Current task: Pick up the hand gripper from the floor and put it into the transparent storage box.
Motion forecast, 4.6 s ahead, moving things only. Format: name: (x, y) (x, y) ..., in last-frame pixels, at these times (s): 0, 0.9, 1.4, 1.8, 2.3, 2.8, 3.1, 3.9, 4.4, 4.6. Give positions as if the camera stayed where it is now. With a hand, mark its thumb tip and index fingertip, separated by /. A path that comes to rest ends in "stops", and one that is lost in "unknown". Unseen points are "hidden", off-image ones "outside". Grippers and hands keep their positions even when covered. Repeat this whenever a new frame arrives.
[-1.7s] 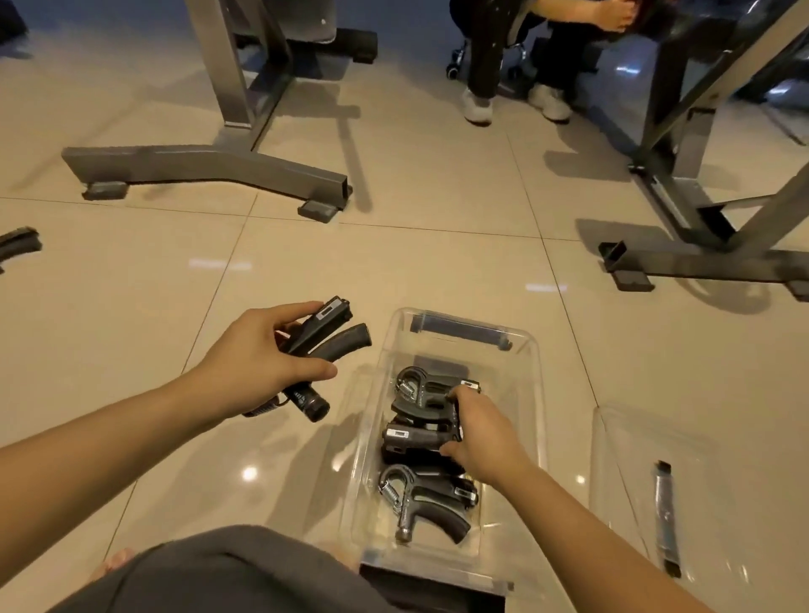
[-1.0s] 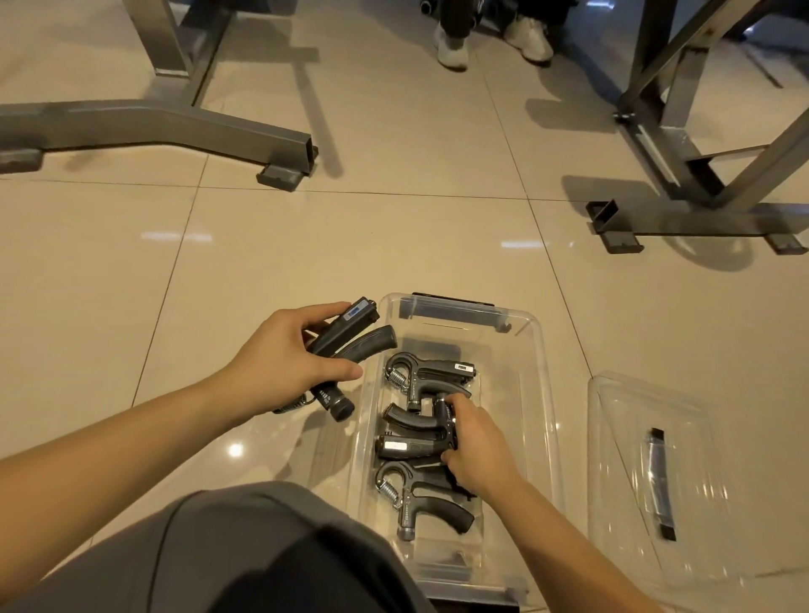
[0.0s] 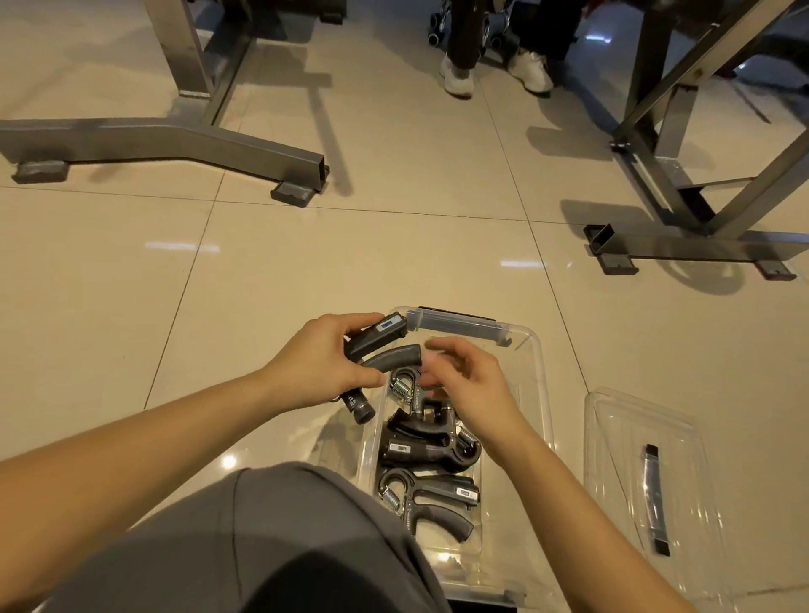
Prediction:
black hand gripper: (367, 363) (436, 364) (426, 381) (424, 383) (423, 385) (421, 397) stops
left hand: (388, 378)/(392, 316) (395, 339)/(395, 330) (393, 426)/(389, 326) (391, 425)/(391, 325) (392, 425)/(391, 326) (265, 350)/(262, 306) outside/(6, 250) outside outside outside
right hand: (424, 358)/(424, 346) (449, 389)/(462, 335) (441, 401)/(450, 363) (441, 396)/(448, 360) (445, 387)/(458, 365) (402, 315)/(406, 317) (176, 283)/(201, 262) outside outside outside

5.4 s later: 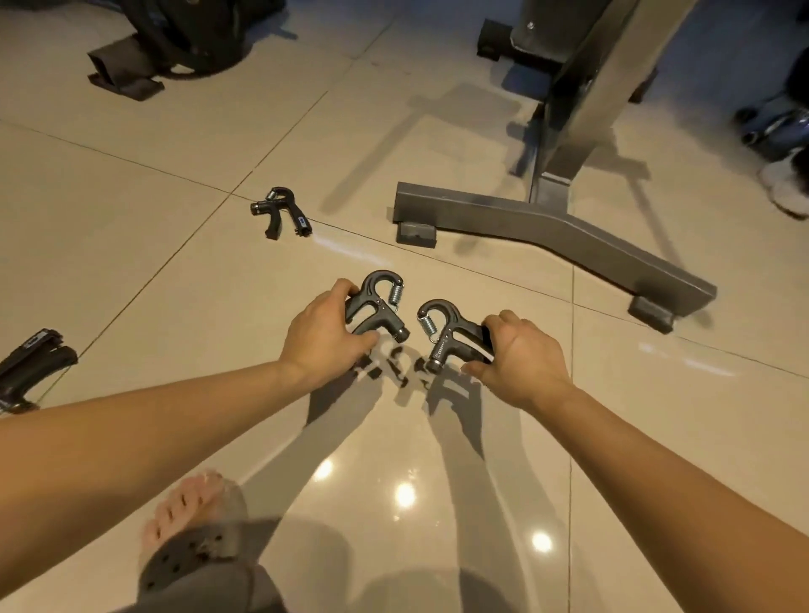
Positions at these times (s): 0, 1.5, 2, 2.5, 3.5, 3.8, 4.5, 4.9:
black hand gripper: (455, 336) outside outside outside outside stops
black hand gripper: (373, 308) outside outside outside outside outside outside outside
left hand: (380, 332)/(359, 297) outside outside outside outside outside outside outside
right hand: (459, 363)/(482, 338) outside outside outside outside outside outside outside

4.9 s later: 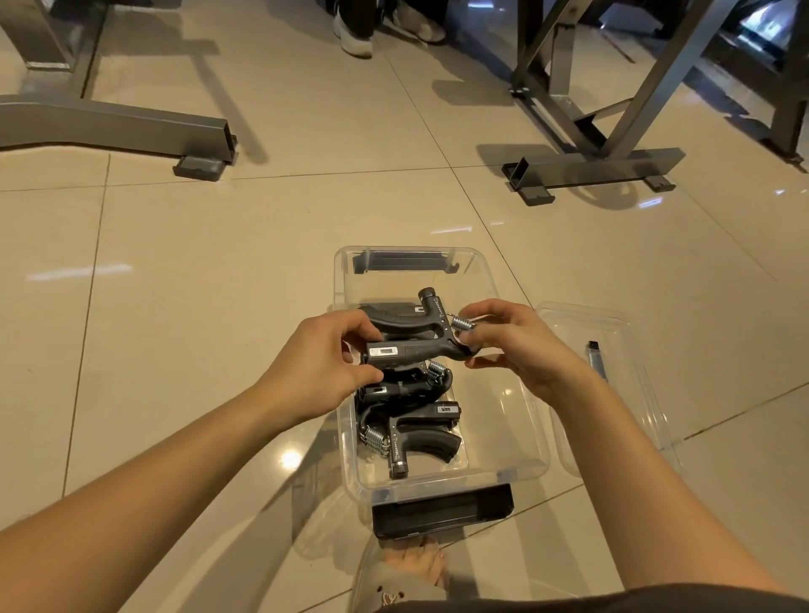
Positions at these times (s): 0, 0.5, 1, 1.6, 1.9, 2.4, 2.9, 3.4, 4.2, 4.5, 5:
black hand gripper: (417, 334) (406, 355) (398, 369) (397, 378) (397, 379) (407, 379) stops
left hand: (382, 378)/(380, 345) (381, 383)/(387, 353) (347, 389)/(345, 314) (345, 392)/(347, 313) (346, 393)/(346, 313) (286, 363)/(282, 313) unknown
right hand: (462, 341)/(459, 319) (424, 384)/(418, 320) (422, 386)/(408, 341) (431, 387)/(407, 351) (431, 389)/(407, 350) (374, 324)/(376, 288) outside unknown

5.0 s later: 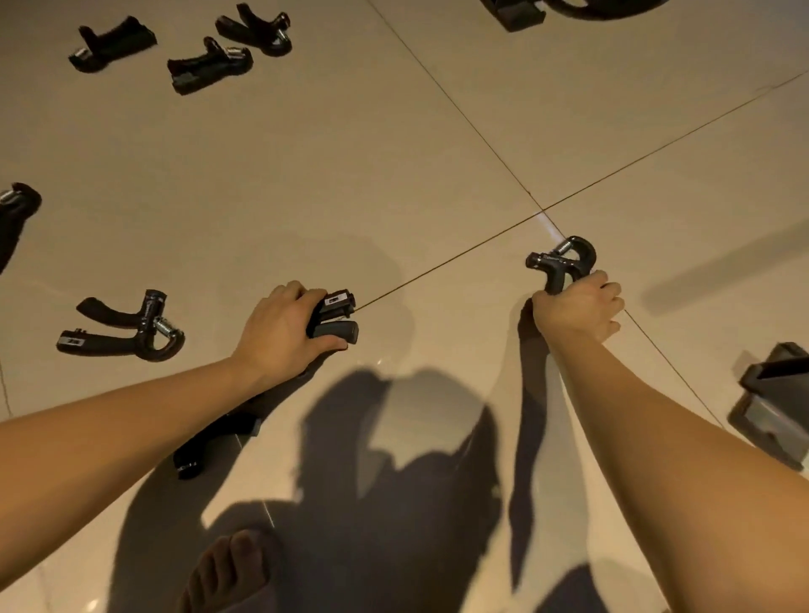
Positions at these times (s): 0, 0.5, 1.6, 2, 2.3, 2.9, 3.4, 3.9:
black hand gripper: (562, 267) (534, 362) hidden hidden hidden hidden hidden outside
black hand gripper: (316, 321) (358, 351) hidden hidden hidden hidden hidden hidden
left hand: (346, 343)/(326, 300) (401, 382)/(380, 316) unknown
right hand: (542, 300)/(589, 288) (521, 387)/(563, 388) unknown

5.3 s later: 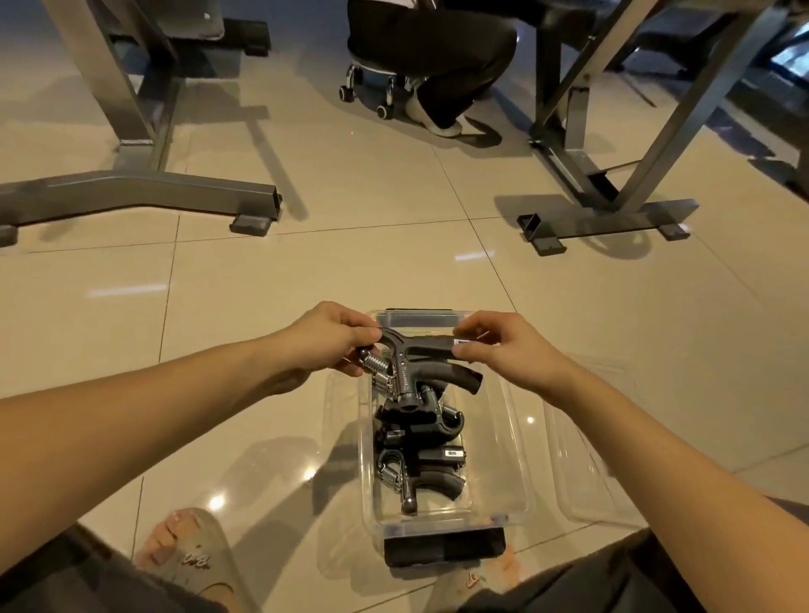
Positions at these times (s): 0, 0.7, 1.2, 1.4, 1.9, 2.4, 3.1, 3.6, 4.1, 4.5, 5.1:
black hand gripper: (418, 361) (421, 452) (414, 471) (412, 471) (414, 473) (424, 476) stops
left hand: (375, 335)/(382, 339) (376, 448)/(375, 360) (378, 446)/(375, 364) (379, 445)/(375, 361) (364, 459)/(370, 369) (315, 473)/(314, 408) outside unknown
right hand: (453, 347)/(452, 336) (444, 468)/(446, 431) (432, 481)/(434, 450) (430, 484)/(431, 443) (439, 470)/(430, 438) (395, 380)/(403, 363) outside unknown

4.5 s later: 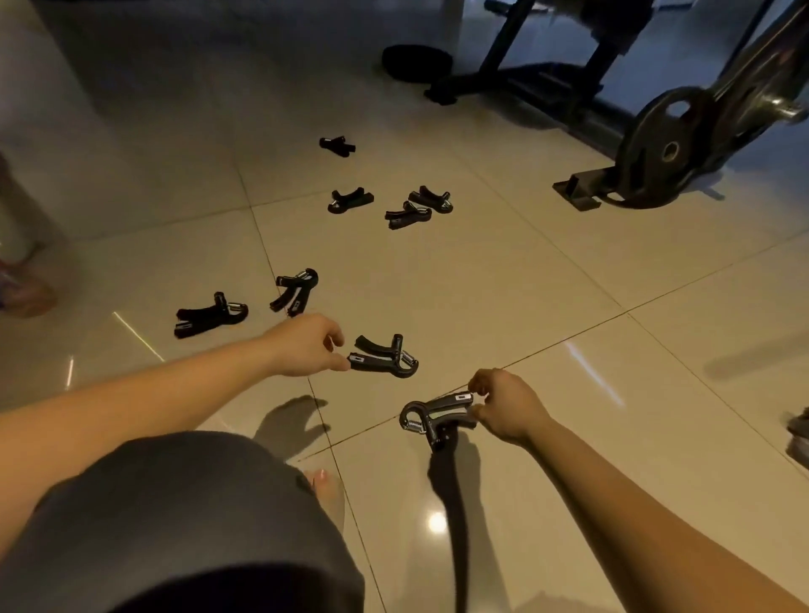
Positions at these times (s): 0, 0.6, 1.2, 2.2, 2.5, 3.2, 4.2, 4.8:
black hand gripper: (437, 417) (433, 416) (439, 406) outside hidden hidden hidden hidden
black hand gripper: (383, 358) (390, 355) (387, 358) outside hidden hidden hidden hidden
left hand: (352, 363)/(344, 341) (381, 373)/(379, 339) (377, 375)/(377, 351) outside unknown
right hand: (473, 409)/(470, 393) (453, 423)/(443, 395) (455, 421)/(464, 402) outside unknown

